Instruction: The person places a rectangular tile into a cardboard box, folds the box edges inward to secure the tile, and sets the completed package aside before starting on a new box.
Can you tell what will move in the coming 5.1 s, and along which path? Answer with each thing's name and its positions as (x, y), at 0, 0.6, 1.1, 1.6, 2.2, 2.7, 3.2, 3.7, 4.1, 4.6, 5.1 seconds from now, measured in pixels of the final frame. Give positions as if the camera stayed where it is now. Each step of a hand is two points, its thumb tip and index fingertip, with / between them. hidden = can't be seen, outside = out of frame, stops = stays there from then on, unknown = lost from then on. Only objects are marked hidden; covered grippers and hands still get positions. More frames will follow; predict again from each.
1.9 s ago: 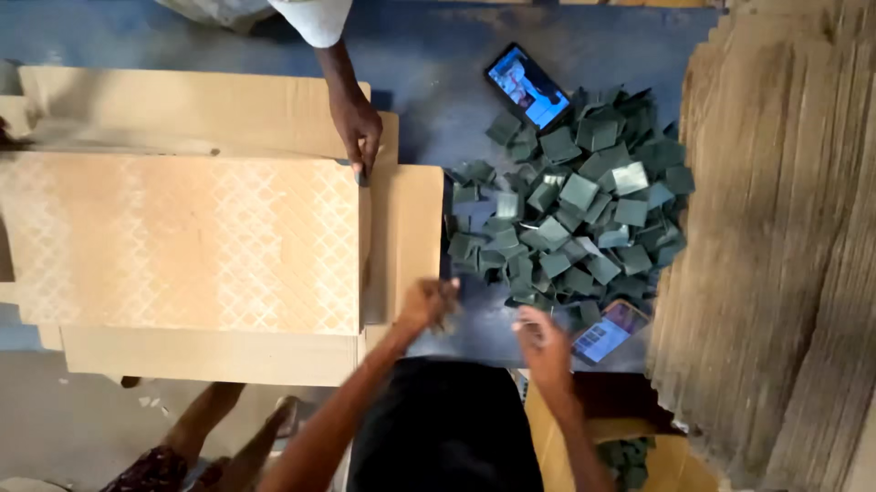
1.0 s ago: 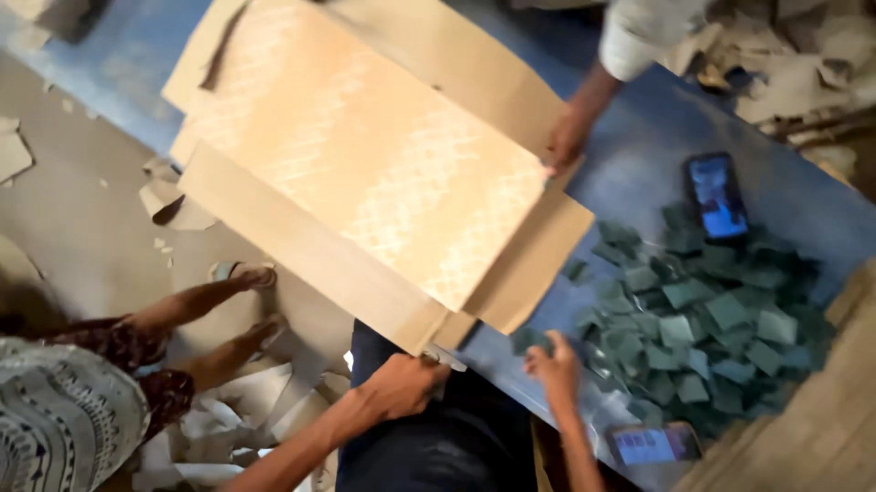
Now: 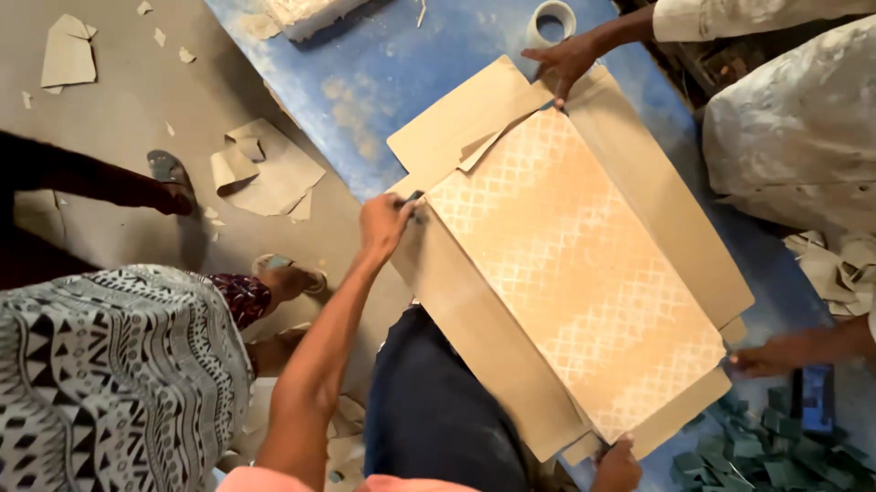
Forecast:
yellow-backed cardboard box: (568, 262) (562, 270) (566, 252) (594, 282) (547, 292) (545, 283) (542, 280) (576, 278) (640, 250) (742, 214) hidden
dark green corner protector: (602, 448) (585, 427) (586, 440) hidden hidden hidden hidden hidden hidden hidden hidden
left hand: (413, 202)/(402, 209) (406, 201)/(401, 197) (413, 198)/(395, 189) (434, 235)/(441, 199) (432, 220)/(416, 231) (438, 212)/(419, 214) (404, 174)/(401, 193) (512, 332)/(552, 321) (564, 316)/(600, 299) (508, 433)/(535, 413) outside/(663, 430)
right hand: (629, 435)/(604, 449) (593, 430)/(587, 426) (588, 446)/(589, 450) (591, 434)/(629, 433) (594, 429)/(587, 428) (600, 429)/(574, 430) (599, 441)/(590, 427) (626, 469)/(619, 452) outside outside outside

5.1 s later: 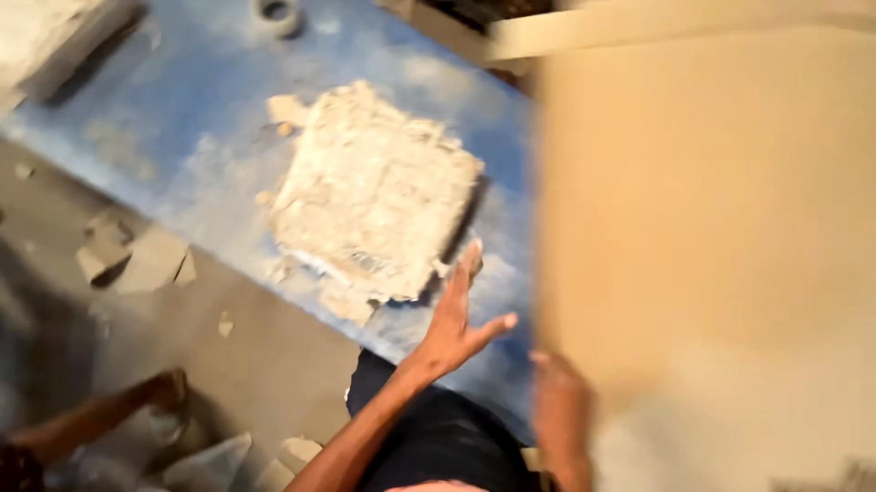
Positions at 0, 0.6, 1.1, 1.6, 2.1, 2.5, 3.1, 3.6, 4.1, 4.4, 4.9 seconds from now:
yellow-backed cardboard box: (712, 239) (360, 190) (335, 188) (454, 210) stops
dark green corner protector: hidden hidden hidden hidden (650, 352) (592, 437) (575, 462) (580, 474) (563, 469) (573, 461) (516, 412)
dark green corner protector: hidden hidden hidden hidden hidden hidden hidden hidden (613, 450) (615, 414) (568, 336)
left hand: (515, 322)/(480, 250) (327, 290)/(302, 292) (303, 293)/(287, 289) (356, 326)/(345, 316) (470, 423)/(461, 404) (600, 448)/(589, 419) (579, 454)/(566, 448) (578, 474)/(572, 454) (563, 462)/(558, 452) (560, 457)/(567, 446) (515, 417)/(516, 404)
right hand: (543, 363)/(537, 358) (369, 345)/(371, 313) (455, 331)/(469, 304) (580, 408)/(597, 392) (652, 361)/(654, 344) (605, 434)/(597, 440) (661, 371)/(668, 363) (647, 460)/(649, 457) (611, 463)/(615, 445) (611, 423)/(612, 412) (575, 329)/(565, 334)

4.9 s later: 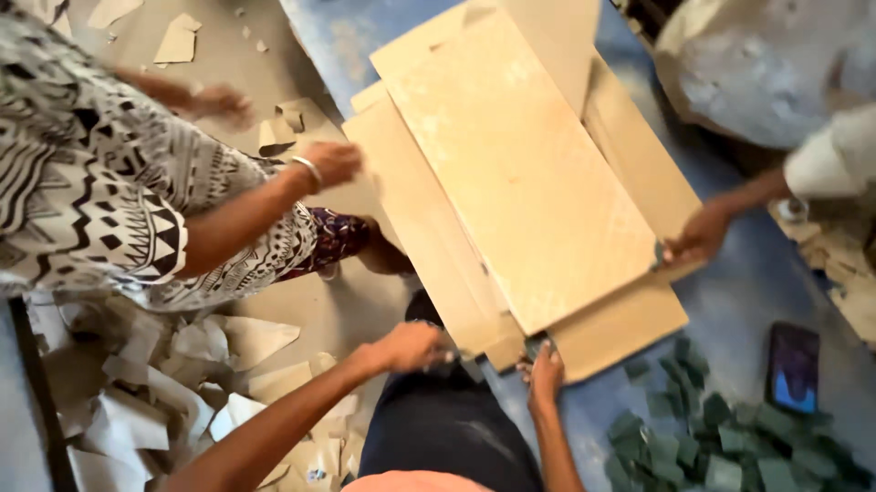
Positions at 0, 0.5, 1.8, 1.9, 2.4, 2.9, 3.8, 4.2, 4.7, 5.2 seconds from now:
yellow-backed cardboard box: (520, 184) (520, 184) (520, 184) (520, 184) (520, 184) (520, 184) (477, 163) (482, 151) (487, 162) (464, 161)
dark green corner protector: (449, 358) (356, 53) (369, 83) (368, 79) (370, 93) (372, 88) (352, 81) hidden hidden hidden
left hand: (446, 360)/(453, 353) (361, 55)/(353, 66) (369, 79)/(359, 100) (369, 76)/(360, 103) (372, 88)/(364, 108) (374, 88)/(364, 111) (354, 80)/(352, 76) (364, 85)/(372, 50) (365, 76)/(351, 81) (361, 57)/(345, 51)
right hand: (544, 342)/(533, 344) (536, 331)/(533, 333) (629, 387)/(607, 362) (651, 362)/(631, 336) (608, 239)/(594, 228) (530, 353)/(527, 348) unknown

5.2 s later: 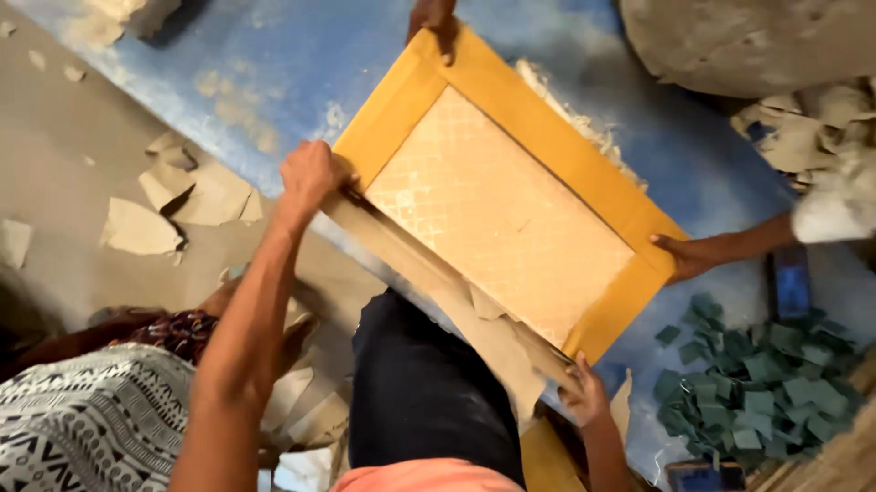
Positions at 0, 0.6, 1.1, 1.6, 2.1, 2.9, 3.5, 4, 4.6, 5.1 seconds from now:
yellow-backed cardboard box: (495, 225) (495, 210) (580, 214) outside outside outside hidden hidden hidden hidden
yellow-backed cardboard box: hidden hidden outside outside outside (513, 221) (463, 202) (486, 216) (504, 212) (480, 217)
left hand: (352, 168)/(330, 166) (477, 325)/(508, 305) (522, 318)/(549, 305) (595, 336)/(605, 317) (564, 419)/(570, 405) (462, 315)/(422, 293) (440, 291)/(427, 267) (420, 277)/(404, 233) (430, 283)/(410, 243) (394, 321)/(382, 304)
right hand: (587, 354)/(572, 367) (583, 371)/(569, 353) (577, 479)/(602, 460) outside outside (510, 368)/(504, 348) (545, 376)/(539, 369) (598, 238)/(588, 231) (685, 351)/(670, 329) (705, 346)/(692, 331)

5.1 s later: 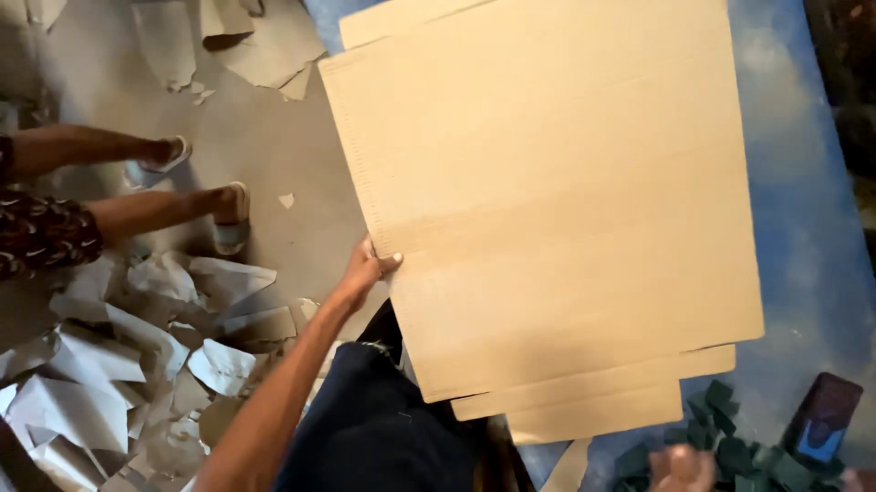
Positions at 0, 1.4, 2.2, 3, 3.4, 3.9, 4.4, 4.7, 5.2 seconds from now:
yellow-backed cardboard box: (547, 198) (525, 179) (563, 157) (706, 372) (648, 448) stops
left hand: (400, 255)/(396, 231) (423, 264)/(379, 241) (504, 240)/(459, 220) (518, 307)/(506, 268) outside outside outside outside outside
right hand: (688, 448)/(680, 426) (491, 278)/(517, 217) (591, 252)/(634, 220) (532, 485)/(539, 463) outside outside outside outside outside

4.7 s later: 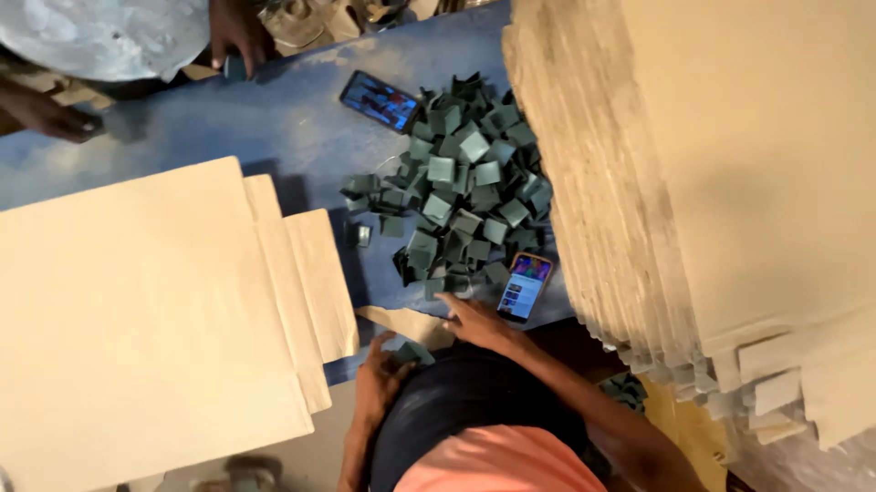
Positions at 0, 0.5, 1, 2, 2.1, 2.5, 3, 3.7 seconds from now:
dark green corner protector: (413, 355) (411, 370) (400, 360) (419, 402) (419, 405) (408, 427) (389, 403) (17, 491)
dark green corner protector: hidden hidden hidden (473, 276) (470, 266) (499, 245) (477, 321) (381, 303)
left hand: (412, 364)/(399, 339) (406, 373)/(399, 365) (394, 362)/(390, 353) (422, 412)/(419, 388) (420, 413)/(414, 395) (411, 433)/(410, 410) (381, 404)/(383, 400) (29, 484)/(53, 489)
right hand: (444, 326)/(435, 299) (444, 297)/(450, 297) (457, 293)/(459, 278) (464, 285)/(469, 274) (470, 278)/(469, 253) (497, 260)/(498, 221) (476, 317)/(473, 304) (380, 292)/(386, 290)

